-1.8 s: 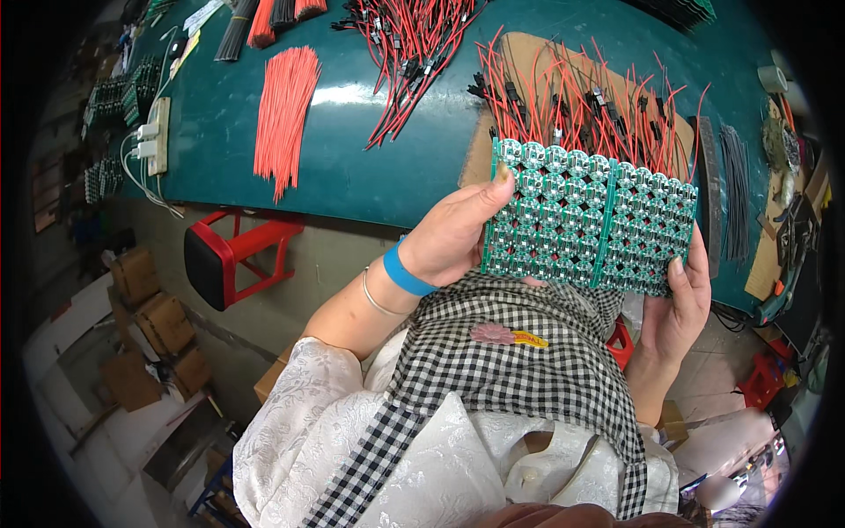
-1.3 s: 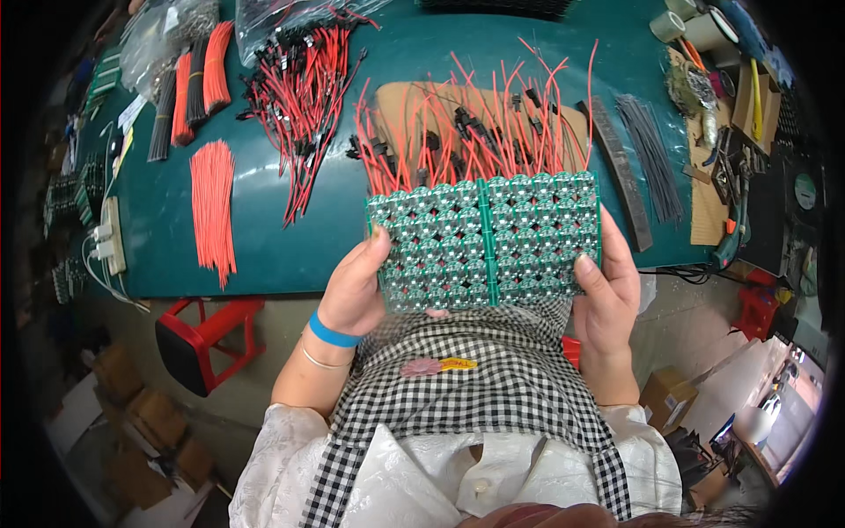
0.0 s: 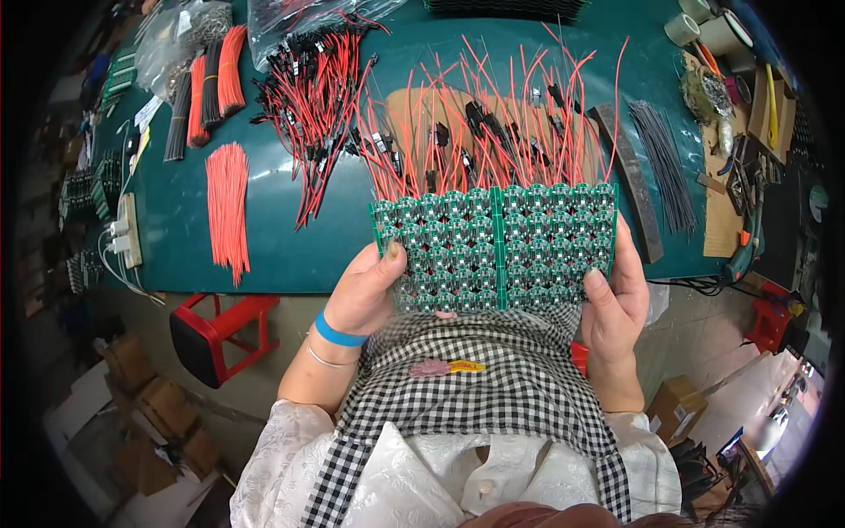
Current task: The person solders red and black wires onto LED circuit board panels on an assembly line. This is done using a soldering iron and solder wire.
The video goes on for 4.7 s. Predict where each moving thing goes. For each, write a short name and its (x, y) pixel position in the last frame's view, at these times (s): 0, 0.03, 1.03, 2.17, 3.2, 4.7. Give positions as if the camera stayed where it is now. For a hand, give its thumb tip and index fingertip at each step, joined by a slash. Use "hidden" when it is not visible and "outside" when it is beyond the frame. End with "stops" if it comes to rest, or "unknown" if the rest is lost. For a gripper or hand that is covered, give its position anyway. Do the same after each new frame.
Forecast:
green LED circuit board panel with red and black wires: (496, 248) (496, 248) (491, 244) (484, 239) (484, 236) (486, 198)
left hand: (397, 242)/(444, 225) (396, 242)/(441, 223) (394, 239)/(441, 228) (385, 230)/(427, 217) (388, 225)/(437, 213) (393, 205)/(470, 207)
right hand: (593, 269)/(600, 208) (593, 268)/(599, 208) (587, 265)/(594, 203) (577, 258)/(584, 198) unknown

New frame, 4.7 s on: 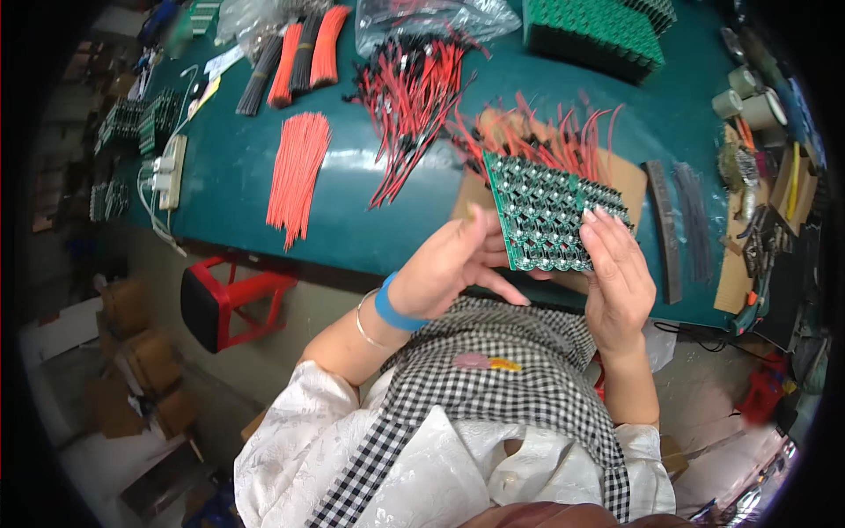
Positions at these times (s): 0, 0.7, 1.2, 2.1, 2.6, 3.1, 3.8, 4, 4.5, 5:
green LED circuit board panel with red and black wires: (552, 215) (627, 188) (607, 212) (523, 244) (515, 246) (528, 241) (530, 248) stops
soldering iron: hidden (777, 257) (777, 257) (777, 257) (777, 257) (767, 257) (669, 262) (661, 253) (653, 241) (655, 241)
left hand: (480, 202)/(535, 221) (652, 175)/(676, 154) (632, 169)/(652, 160) (559, 191)/(550, 182) (558, 187)/(546, 182) (572, 189)/(562, 180) (568, 198)/(565, 193) (568, 198)/(566, 194) stops
right hand: (582, 258)/(581, 225) (656, 230)/(650, 190) (627, 241)/(615, 202) (623, 276)/(621, 256) (745, 290)/(744, 270) (768, 278)/(764, 264) (620, 285)/(642, 272) (613, 272)/(632, 265) (620, 260)/(628, 258) (622, 259)/(628, 258)

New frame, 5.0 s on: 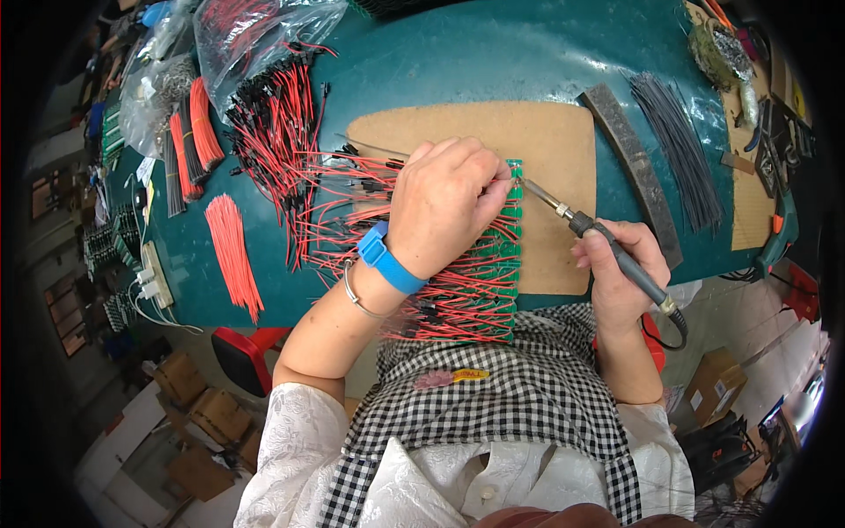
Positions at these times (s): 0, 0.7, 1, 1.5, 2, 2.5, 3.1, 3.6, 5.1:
green LED circuit board panel with red and black wires: (471, 256) (473, 255) (473, 257) (470, 255) (451, 251) (389, 235) (485, 168) (484, 171) hidden
soldering iron: (601, 238) (601, 241) (600, 236) (637, 242) (661, 254) (706, 257) (620, 303) (611, 303) (618, 297)
left hand: (503, 179)/(496, 178) (504, 180)/(498, 178) (504, 179)/(497, 178) (500, 178)/(492, 167) (482, 198)/(448, 164) (371, 306)/(270, 248) (505, 280)/(522, 233) (503, 282)/(521, 239) unknown
right hand: (587, 231)/(596, 225) (588, 233)/(598, 227) (594, 227)/(601, 224) (648, 258)/(640, 208) (682, 272)/(665, 228) (728, 281)/(714, 248) (638, 283)/(628, 285) (627, 284)/(616, 289) (640, 282)/(631, 287)

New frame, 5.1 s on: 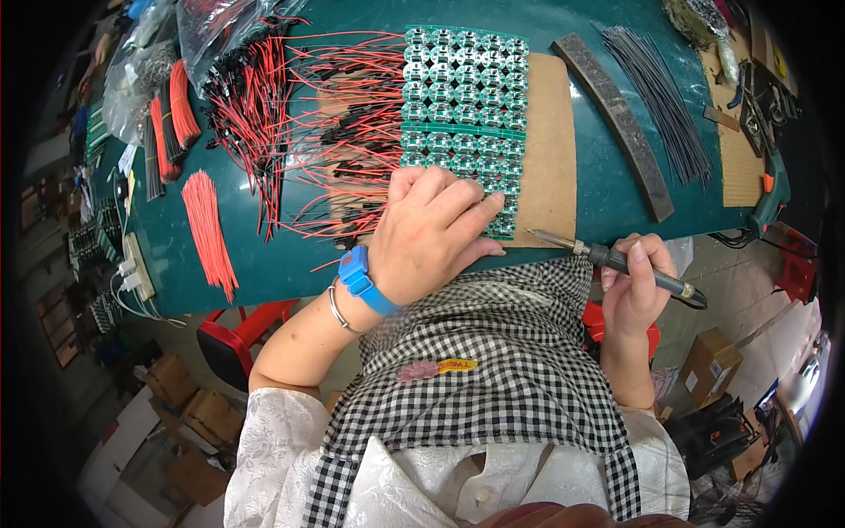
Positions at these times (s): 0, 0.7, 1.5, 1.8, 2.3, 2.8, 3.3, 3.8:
green LED circuit board panel with red and black wires: hidden hidden (469, 130) (469, 130) (469, 130) (471, 134) (518, 113) (602, 79)
soldering iron: (613, 259) (608, 251) (739, 239) (797, 218) (789, 160) (753, 104) hidden hidden
right hand: (635, 245)/(626, 252) (631, 236)/(625, 243) (771, 256)/(752, 245) (808, 249)/(802, 234) (809, 184)/(800, 172) (748, 121)/(736, 103) (580, 148)/(590, 105) (620, 184)/(650, 95)

